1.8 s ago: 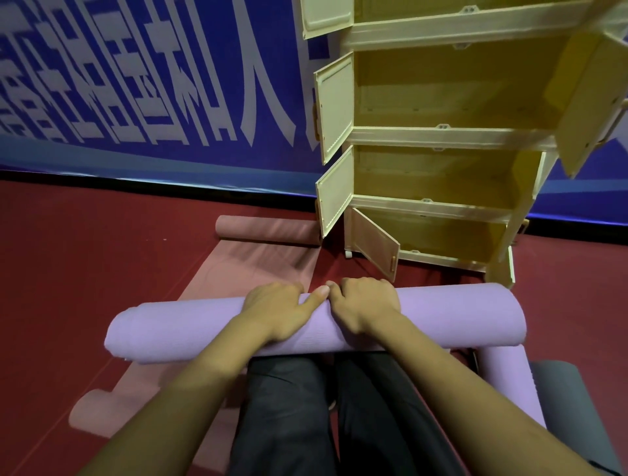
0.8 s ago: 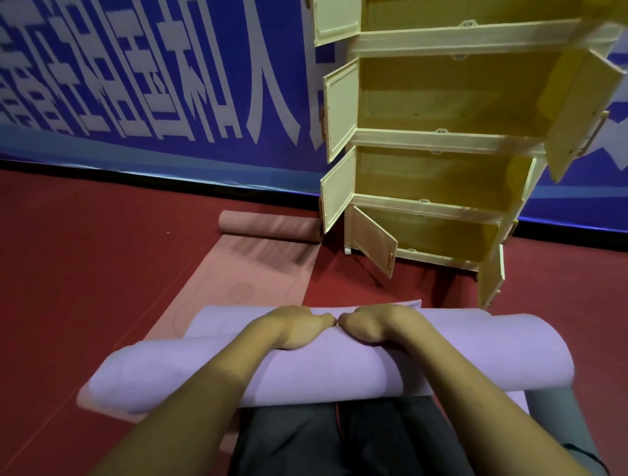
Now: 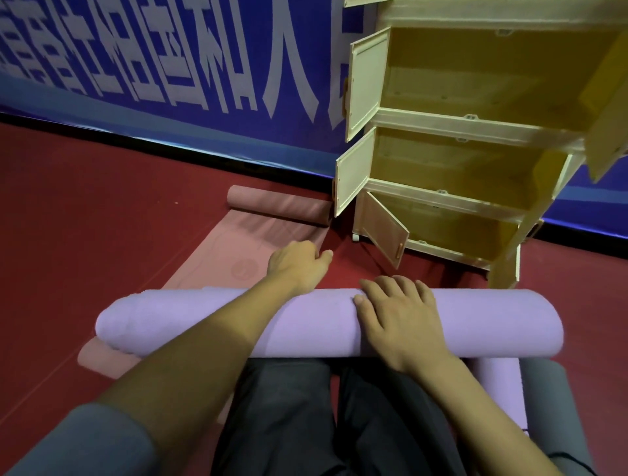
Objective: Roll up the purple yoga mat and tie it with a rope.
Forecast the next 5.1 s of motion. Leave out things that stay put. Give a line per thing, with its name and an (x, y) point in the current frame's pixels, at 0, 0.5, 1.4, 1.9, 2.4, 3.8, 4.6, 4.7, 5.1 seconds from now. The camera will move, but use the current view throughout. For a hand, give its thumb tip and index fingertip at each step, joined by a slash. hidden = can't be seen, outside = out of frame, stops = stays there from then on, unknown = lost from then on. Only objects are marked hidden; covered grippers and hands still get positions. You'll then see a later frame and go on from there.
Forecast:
purple yoga mat: (329, 323) (325, 303) (331, 303) (330, 319) (327, 353) (344, 300) (339, 358) (341, 373) (346, 353)
left hand: (328, 250)/(313, 271) (322, 269)/(303, 284) (340, 262)/(313, 281) (344, 273)/(327, 284) (343, 304)/(311, 324) (321, 337)/(311, 278) (315, 409)/(306, 329) (314, 426)/(306, 342) (306, 392)/(310, 338)
right hand: (362, 297)/(367, 295) (345, 259)/(355, 276) (349, 257)/(365, 275) (355, 268)/(367, 277) (357, 311)/(371, 329) (371, 356)/(363, 260) (389, 394)/(369, 319) (390, 411)/(367, 325) (356, 393)/(365, 308)

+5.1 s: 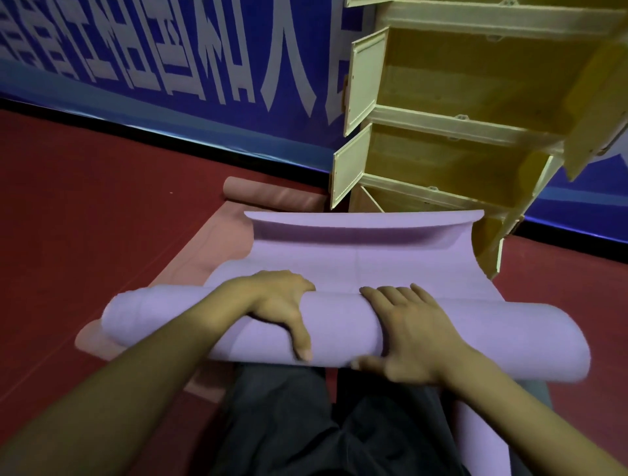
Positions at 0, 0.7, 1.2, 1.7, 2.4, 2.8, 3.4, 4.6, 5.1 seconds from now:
purple yoga mat: (343, 326) (342, 297) (330, 287) (345, 282) (349, 312) (353, 336) (357, 300) (364, 319) (358, 307)
left hand: (309, 357)/(311, 314) (322, 277)/(320, 260) (321, 335)/(309, 247) (314, 310)/(307, 259) (315, 329)/(315, 292) (312, 348)/(318, 325) (332, 257)/(326, 257) (316, 347)/(316, 289) (327, 319)/(336, 276)
right hand: (352, 359)/(361, 288) (367, 289)/(383, 270) (360, 267)/(372, 262) (357, 248)/(378, 263) (360, 264)/(384, 277) (363, 281)/(381, 297) (390, 268)/(401, 286) (374, 266)/(384, 279) (400, 269)/(399, 277)

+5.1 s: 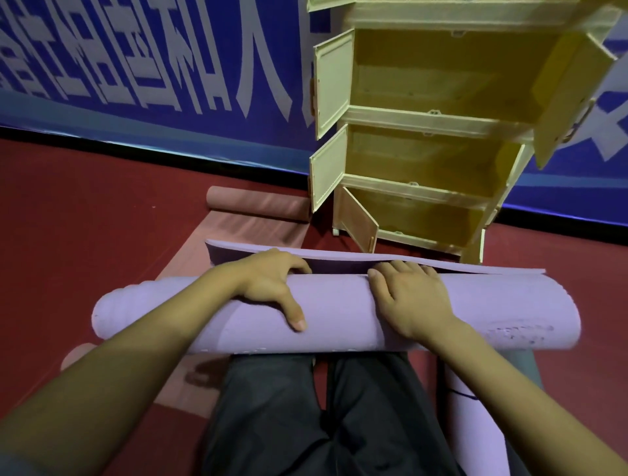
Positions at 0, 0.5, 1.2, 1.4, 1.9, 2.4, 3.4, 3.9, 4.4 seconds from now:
purple yoga mat: (336, 313) (338, 288) (331, 286) (340, 300) (351, 310) (356, 301) (367, 275) (360, 263) (353, 271)
left hand: (303, 329)/(313, 284) (305, 265)/(302, 254) (298, 328)/(304, 261) (297, 335)/(308, 277) (307, 311)/(313, 257) (284, 271)/(287, 278) (362, 303)/(348, 259) (373, 295)/(346, 247) (371, 304)/(339, 246)
right hand: (375, 272)/(376, 279) (362, 275)/(375, 259) (354, 261)/(371, 272) (357, 264)/(377, 278) (351, 360)/(356, 267) (363, 347)/(361, 261) (369, 254)/(407, 158) (340, 220)/(346, 182) (341, 219)/(350, 207)

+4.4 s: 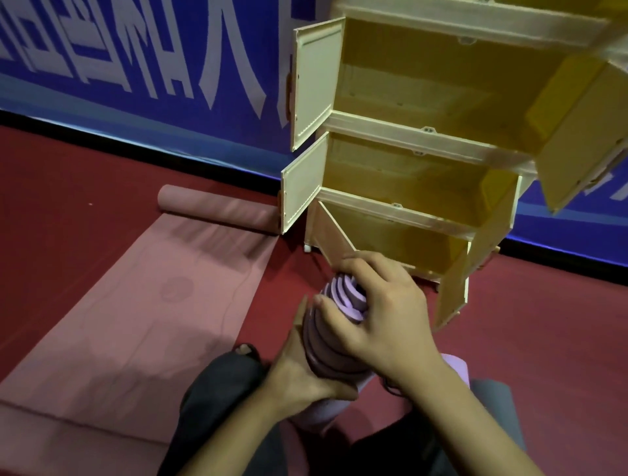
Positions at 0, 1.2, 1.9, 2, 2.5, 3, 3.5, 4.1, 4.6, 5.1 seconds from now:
purple yoga mat: (332, 358) (353, 354) (318, 337) (325, 338) (362, 341) (382, 305) (434, 283) (462, 293) (448, 303) (395, 335)
left hand: (353, 397)/(312, 302) (354, 363)/(341, 325) (351, 347)/(298, 276) (356, 348)/(327, 286) (343, 369)/(359, 307) (341, 314)/(363, 288) (396, 302)/(414, 292) (501, 309)/(496, 326) (474, 327)/(456, 340) (366, 328)/(384, 315)
right hand: (319, 293)/(334, 269) (294, 314)/(310, 319) (313, 306)/(320, 278) (332, 297)/(326, 274) (418, 331)/(409, 327) (412, 337)/(402, 348) (415, 345)/(415, 355) unknown

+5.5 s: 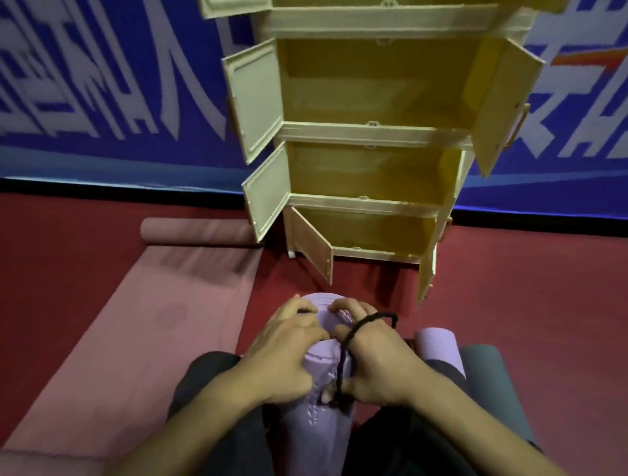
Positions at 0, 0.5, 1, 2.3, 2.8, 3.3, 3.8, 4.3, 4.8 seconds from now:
purple yoga mat: (320, 378) (320, 352) (306, 379) (314, 366) (314, 366) (314, 366) (314, 366) (313, 294) (412, 272)
black rope: (348, 339) (350, 348) (305, 351) (319, 422) (301, 390) (315, 403) (318, 413) (335, 357) (447, 326)
left hand: (304, 366)/(322, 351) (371, 384)/(351, 353) (261, 356)/(260, 349) (288, 352)/(284, 355) (258, 318)/(264, 314) (249, 359)/(255, 356) (281, 407)/(279, 389) (323, 369)/(316, 340) (425, 337)/(405, 297)
right hand: (318, 395)/(329, 344) (324, 363)/(338, 346) (303, 400)/(312, 363) (379, 344)/(382, 339) (347, 337)/(353, 352) (358, 371)/(368, 385) (353, 414)/(370, 388) (315, 369)/(353, 291) (430, 334)/(448, 260)

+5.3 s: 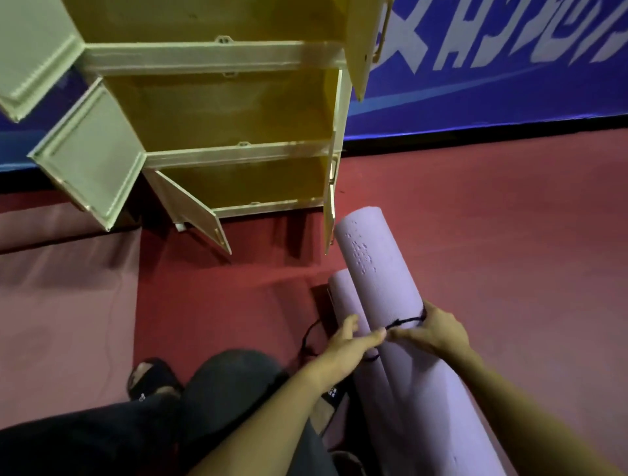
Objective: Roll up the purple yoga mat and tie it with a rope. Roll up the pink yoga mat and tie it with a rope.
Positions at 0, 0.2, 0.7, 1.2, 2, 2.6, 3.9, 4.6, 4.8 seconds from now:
purple yoga mat: (404, 334) (413, 337) (363, 268) stops
black rope: (404, 321) (415, 327) stops
pink yoga mat: (64, 324) (64, 324) (64, 324) (64, 324) outside outside outside outside outside
left hand: (387, 326)/(360, 312) (372, 319)/(357, 320) (352, 327)/(344, 346) (23, 330)/(30, 326) outside outside outside outside outside
right hand: (386, 333)/(413, 313) (393, 377)/(444, 343) (369, 340)/(390, 308) (78, 328)/(98, 306) outside/(9, 446) outside outside outside outside

